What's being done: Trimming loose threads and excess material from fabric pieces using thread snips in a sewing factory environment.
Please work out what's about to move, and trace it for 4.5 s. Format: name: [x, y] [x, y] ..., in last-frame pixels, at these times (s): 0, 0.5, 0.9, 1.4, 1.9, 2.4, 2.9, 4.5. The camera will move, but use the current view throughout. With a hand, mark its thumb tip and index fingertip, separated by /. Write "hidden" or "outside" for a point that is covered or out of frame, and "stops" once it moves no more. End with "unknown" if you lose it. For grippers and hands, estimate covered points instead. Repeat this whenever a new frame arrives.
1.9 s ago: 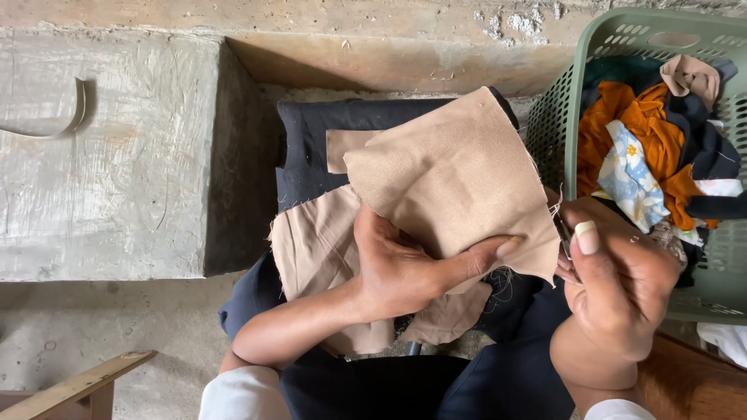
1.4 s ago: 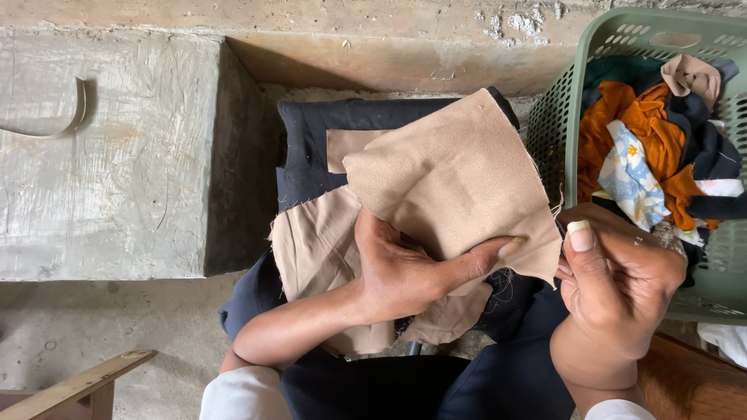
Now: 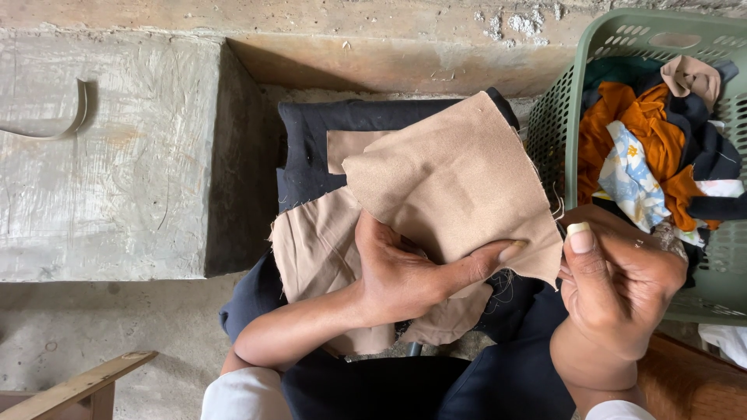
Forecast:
beige fabric piece: [458, 184] [459, 185] [460, 185] [461, 186] [461, 187] [451, 176] [463, 189] [485, 212]
black metal thread snips: [561, 230] [561, 231] [561, 228] [563, 229] [566, 232] [579, 243] [588, 246] [598, 225]
left hand: [501, 244]/[429, 177] [503, 244]/[436, 190] [503, 245]/[447, 234] [494, 267]/[496, 228] [504, 249]/[434, 189] [496, 236]/[422, 172] [456, 209]/[440, 163] [512, 251]/[496, 249]
right hand: [575, 223]/[574, 286] [574, 222]/[579, 282] [575, 221]/[581, 284] [575, 222]/[585, 284] [584, 224]/[583, 280] [545, 229]/[556, 246] [542, 234]/[561, 229] [580, 225]/[566, 212]

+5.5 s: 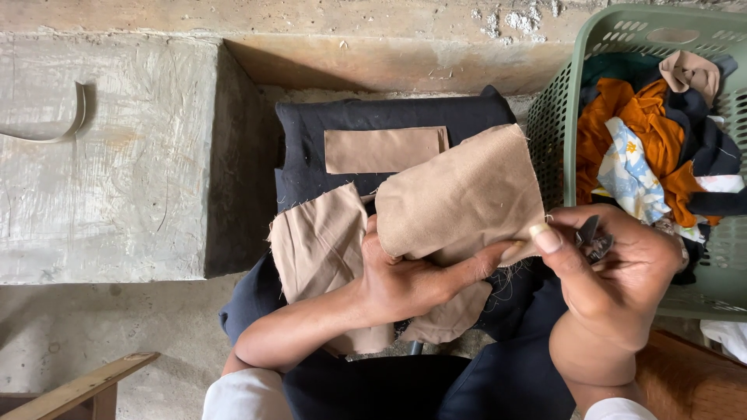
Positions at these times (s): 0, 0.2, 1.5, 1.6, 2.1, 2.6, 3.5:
beige fabric piece: [465, 198] [468, 196] [474, 213] [475, 212] [464, 205] [463, 204] [460, 200]
black metal thread snips: [593, 240] [603, 242] [613, 242] [616, 243] [606, 238] [621, 246] [660, 236]
left hand: [408, 213]/[522, 244] [505, 266]/[505, 222] [507, 247]/[509, 223] [507, 246]/[511, 214] [476, 230]/[509, 227] [407, 209]/[504, 243] [398, 203]/[497, 247]
right hand: [541, 224]/[541, 231] [551, 219]/[551, 228] [556, 212]/[559, 233] [562, 210]/[562, 231] [562, 229]/[559, 223] [564, 218]/[558, 229] [602, 206]/[597, 224]

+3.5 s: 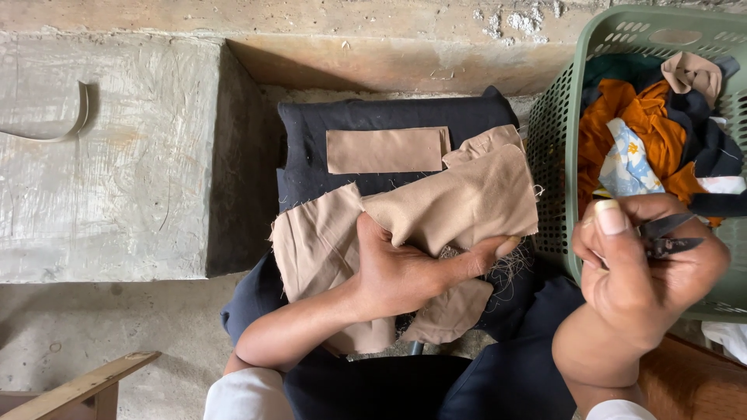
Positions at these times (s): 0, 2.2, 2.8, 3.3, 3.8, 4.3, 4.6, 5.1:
beige fabric piece: [462, 201] [476, 204] [483, 208] [476, 203] [474, 202] [479, 208] stops
black metal thread snips: [663, 237] [561, 246] [635, 240] [572, 236] [560, 244] [563, 251] stops
left hand: [400, 203]/[499, 248] [502, 283]/[520, 257] [518, 264]/[509, 233] [499, 271]/[499, 263] [508, 274]/[506, 259] [505, 276]/[498, 194] [505, 281]/[500, 198] [506, 285]/[502, 201]
right hand: [604, 207]/[599, 225] [580, 241]/[563, 267] [585, 225]/[581, 229] [585, 252]/[581, 217] [567, 250]/[566, 238] [569, 258]/[564, 234] [568, 263]/[565, 232] [567, 265]/[563, 237]

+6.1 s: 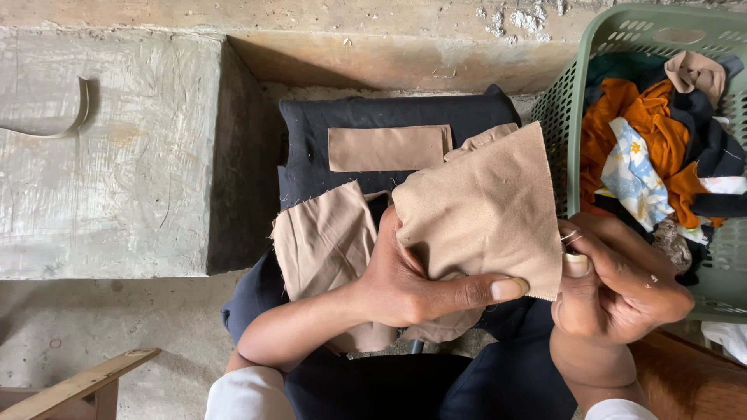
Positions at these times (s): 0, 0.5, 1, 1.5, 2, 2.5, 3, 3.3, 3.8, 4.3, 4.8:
beige fabric piece: [487, 213] [488, 217] [487, 214] [484, 199] [479, 190] [482, 191] [479, 188] [470, 176] [488, 202] [489, 202] [516, 220]
black metal thread snips: [570, 247] [569, 248] [570, 244] [600, 257] [642, 241] [623, 257] [636, 250] [616, 276] [646, 273] [661, 255] [691, 236]
left hand: [509, 288]/[509, 207] [510, 292]/[511, 210] [510, 287]/[507, 211] [516, 270]/[513, 260] [500, 270]/[509, 250] [515, 264]/[514, 239] [511, 256]/[501, 236] [509, 249]/[513, 230] [493, 223]/[477, 240] [503, 249]/[497, 227] [519, 281]/[528, 256]
right hand: [573, 252]/[568, 228] [575, 253]/[566, 232] [582, 249]/[577, 225] [552, 238]/[552, 234] [597, 219]/[596, 234] [572, 228]/[571, 237] [586, 229]/[575, 227] [536, 252]/[548, 227] [555, 240]/[567, 226] [582, 220]/[594, 202] [627, 193]/[636, 180]

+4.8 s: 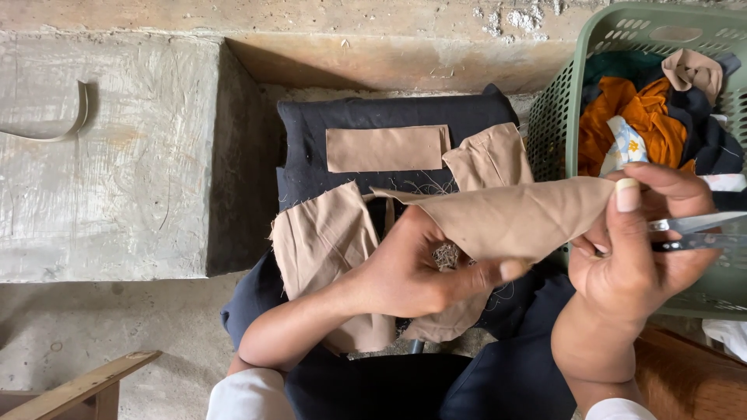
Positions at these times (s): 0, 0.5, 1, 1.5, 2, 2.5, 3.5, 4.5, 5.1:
beige fabric piece: [514, 218] [510, 258] [482, 259] [461, 261] [460, 270] stops
black metal thread snips: [689, 232] [595, 237] [597, 232] [563, 231] [544, 252] stops
left hand: [516, 279]/[525, 253] [496, 308]/[491, 214] [502, 260]/[506, 257] [487, 241]/[491, 239] [491, 253]/[497, 236] [491, 253]/[500, 243] stops
right hand: [624, 190]/[633, 177] [530, 218]/[528, 203] [538, 233]/[528, 199] [577, 245]/[532, 189] [560, 249]/[549, 267] [554, 242]/[546, 276] [552, 244]/[537, 250] [550, 245]/[534, 239] [552, 245]/[538, 254]

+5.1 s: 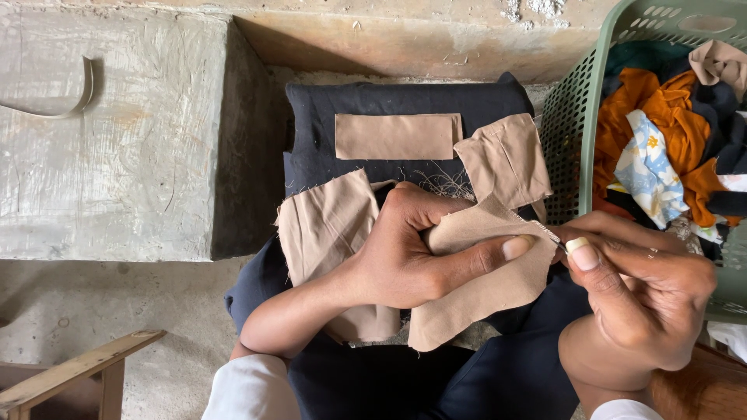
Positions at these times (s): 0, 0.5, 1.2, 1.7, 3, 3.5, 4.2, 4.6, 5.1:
left hand: [519, 249]/[529, 240] [518, 249]/[531, 240] [517, 248]/[530, 235] [520, 247]/[534, 230] [520, 250]/[528, 244] [519, 248]/[530, 242] [522, 254]/[537, 239] [527, 257]/[545, 236] [528, 257]/[546, 237]
right hand: [577, 242]/[560, 251] [573, 242]/[558, 238] [574, 237]/[570, 265] [574, 235]/[561, 248] [574, 238]/[567, 250] [573, 236]/[571, 256] [580, 240]/[559, 228] [574, 240]/[556, 249] [575, 239]/[562, 260]

